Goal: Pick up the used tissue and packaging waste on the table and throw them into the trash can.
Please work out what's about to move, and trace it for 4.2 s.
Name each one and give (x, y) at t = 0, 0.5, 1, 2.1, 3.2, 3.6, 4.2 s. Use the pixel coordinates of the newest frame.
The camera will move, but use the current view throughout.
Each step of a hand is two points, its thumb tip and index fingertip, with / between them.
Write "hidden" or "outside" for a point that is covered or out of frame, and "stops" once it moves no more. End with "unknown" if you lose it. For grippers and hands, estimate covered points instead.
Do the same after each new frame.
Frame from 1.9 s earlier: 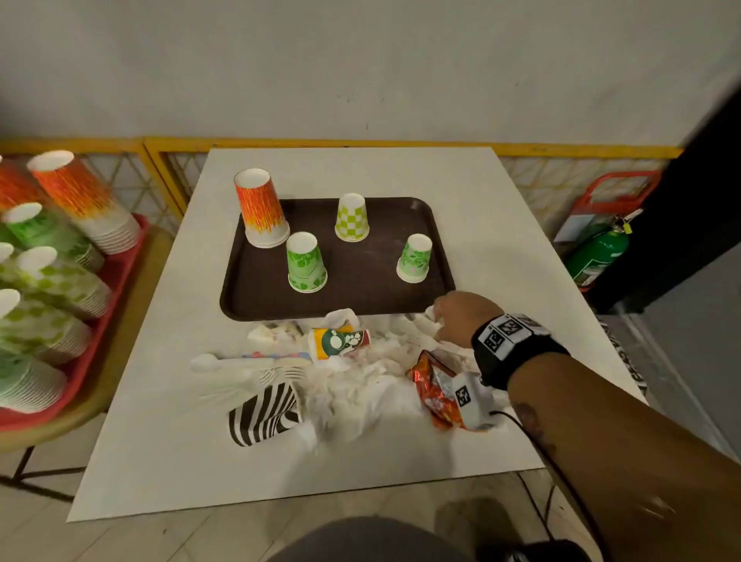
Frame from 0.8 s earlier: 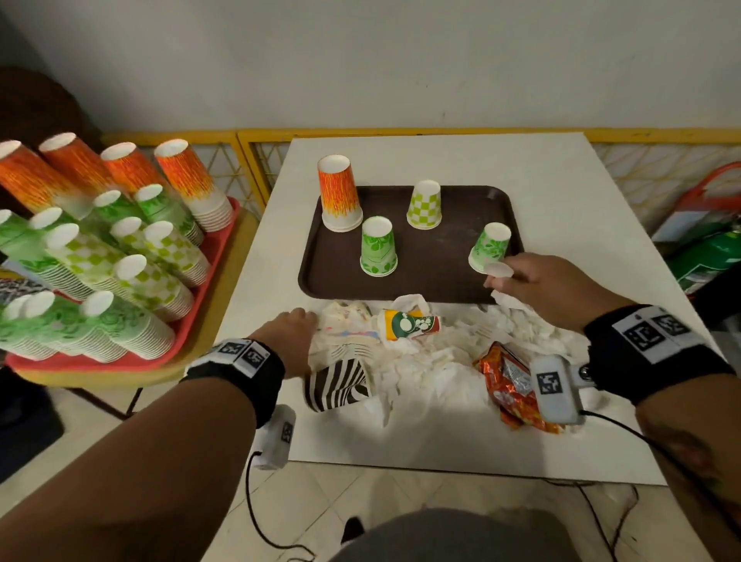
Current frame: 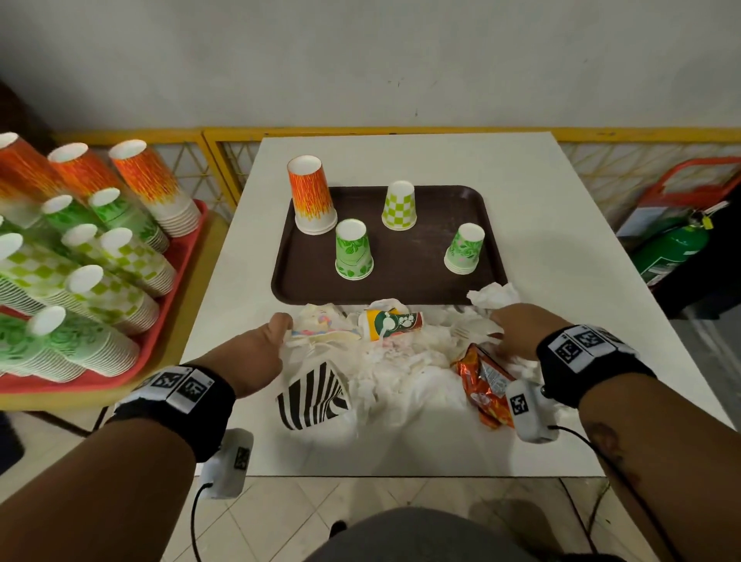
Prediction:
white plastic forks and cutlery bunch: (303, 340) (282, 337) (450, 211) outside hidden hidden hidden
white plastic spoon: hidden hidden (652, 280) outside hidden hidden hidden
left hand: (279, 352)/(291, 327) (295, 361)/(276, 340) (463, 238)/(448, 254) outside unknown
right hand: (490, 348)/(494, 335) (506, 314)/(516, 316) (627, 264)/(616, 286) outside unknown

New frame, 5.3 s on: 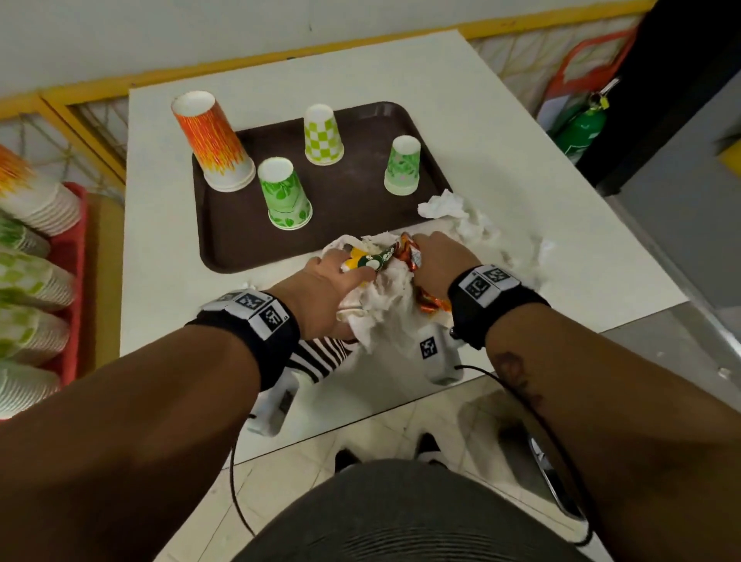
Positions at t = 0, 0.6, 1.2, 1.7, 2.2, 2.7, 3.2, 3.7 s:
pile of crumpled white tissues: (376, 295) (393, 271) (539, 257) outside (599, 457) (590, 453) (600, 440) hidden
orange snack wrapper: (415, 269) (449, 252) (626, 274) outside (605, 475) (589, 472) hidden hidden
zebra-striped paper cup: (321, 353) (325, 327) (469, 314) (667, 448) (553, 457) hidden hidden hidden
yellow and green packet: (368, 258) (375, 239) (537, 184) outside hidden hidden hidden hidden
left hand: (362, 337)/(371, 270) (351, 299)/(369, 265) (486, 274)/(533, 244) (718, 428)/(733, 416) (588, 458)/(578, 448) (572, 439)/(576, 436) unknown
right hand: (411, 262)/(413, 253) (444, 255)/(439, 260) (596, 277)/(585, 274) outside/(732, 429) (595, 467)/(587, 465) (578, 461)/(571, 463) unknown

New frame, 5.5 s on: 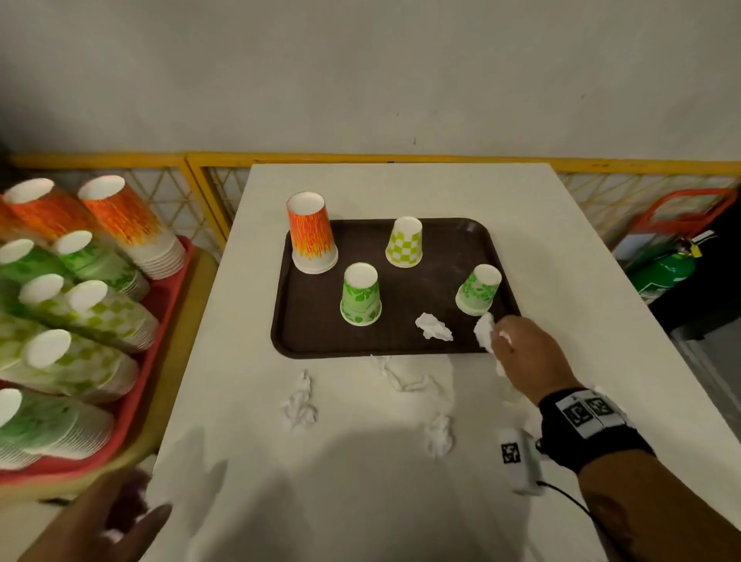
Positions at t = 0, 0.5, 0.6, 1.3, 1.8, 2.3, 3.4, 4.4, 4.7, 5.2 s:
torn white tissue scraps: (300, 403) (352, 404) (363, 404) (434, 405) (406, 380) (369, 369) (679, 468) outside outside hidden
crumpled white tissue: hidden (642, 373) (631, 405) hidden hidden hidden outside outside hidden hidden
small white tissue wad: (434, 328) (434, 328) (434, 328) (434, 328) (425, 323) (443, 338) outside hidden hidden hidden

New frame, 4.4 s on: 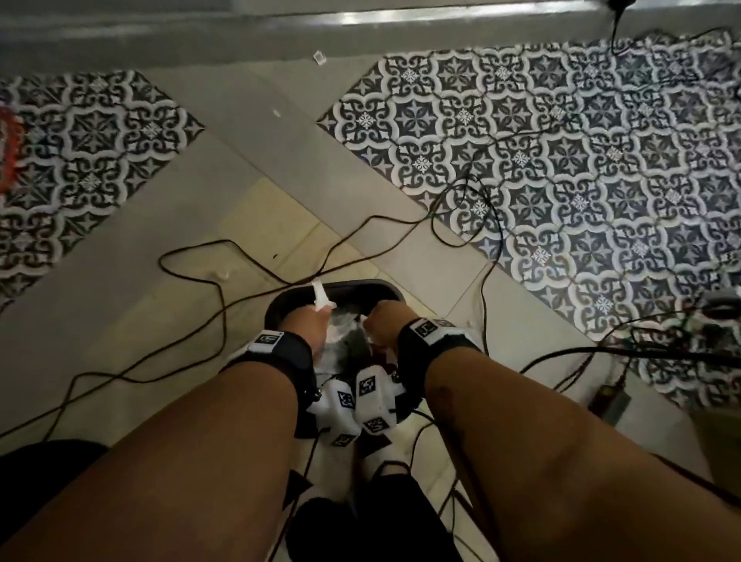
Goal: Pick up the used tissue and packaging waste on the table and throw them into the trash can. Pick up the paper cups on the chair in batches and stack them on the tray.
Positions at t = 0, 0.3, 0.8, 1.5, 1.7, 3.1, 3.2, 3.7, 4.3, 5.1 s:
torn white tissue scraps: (321, 298) (340, 333) hidden hidden hidden hidden hidden hidden hidden hidden
left hand: (327, 305)/(322, 325) (343, 316)/(329, 323) unknown

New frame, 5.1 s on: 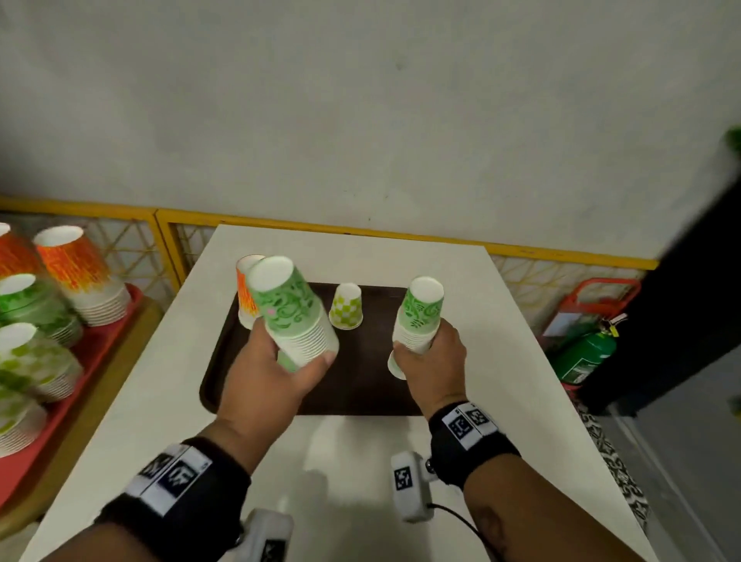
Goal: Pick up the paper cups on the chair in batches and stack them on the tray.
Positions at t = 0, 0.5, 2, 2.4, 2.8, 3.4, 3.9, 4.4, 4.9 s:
stack of green floral paper cups: (418, 315) (410, 344) hidden hidden hidden hidden hidden (418, 348) (418, 348)
stack of green floral paper cups: (292, 313) (410, 273) hidden hidden hidden hidden hidden hidden (396, 319)
stack of green floral paper cups: outside outside outside outside outside outside outside outside (215, 290)
stack of green floral paper cups: outside outside outside outside outside outside outside outside (88, 294)
left hand: (329, 359)/(299, 318) (427, 311)/(397, 285) unknown
right hand: (393, 345)/(419, 324) (399, 361)/(413, 354) unknown

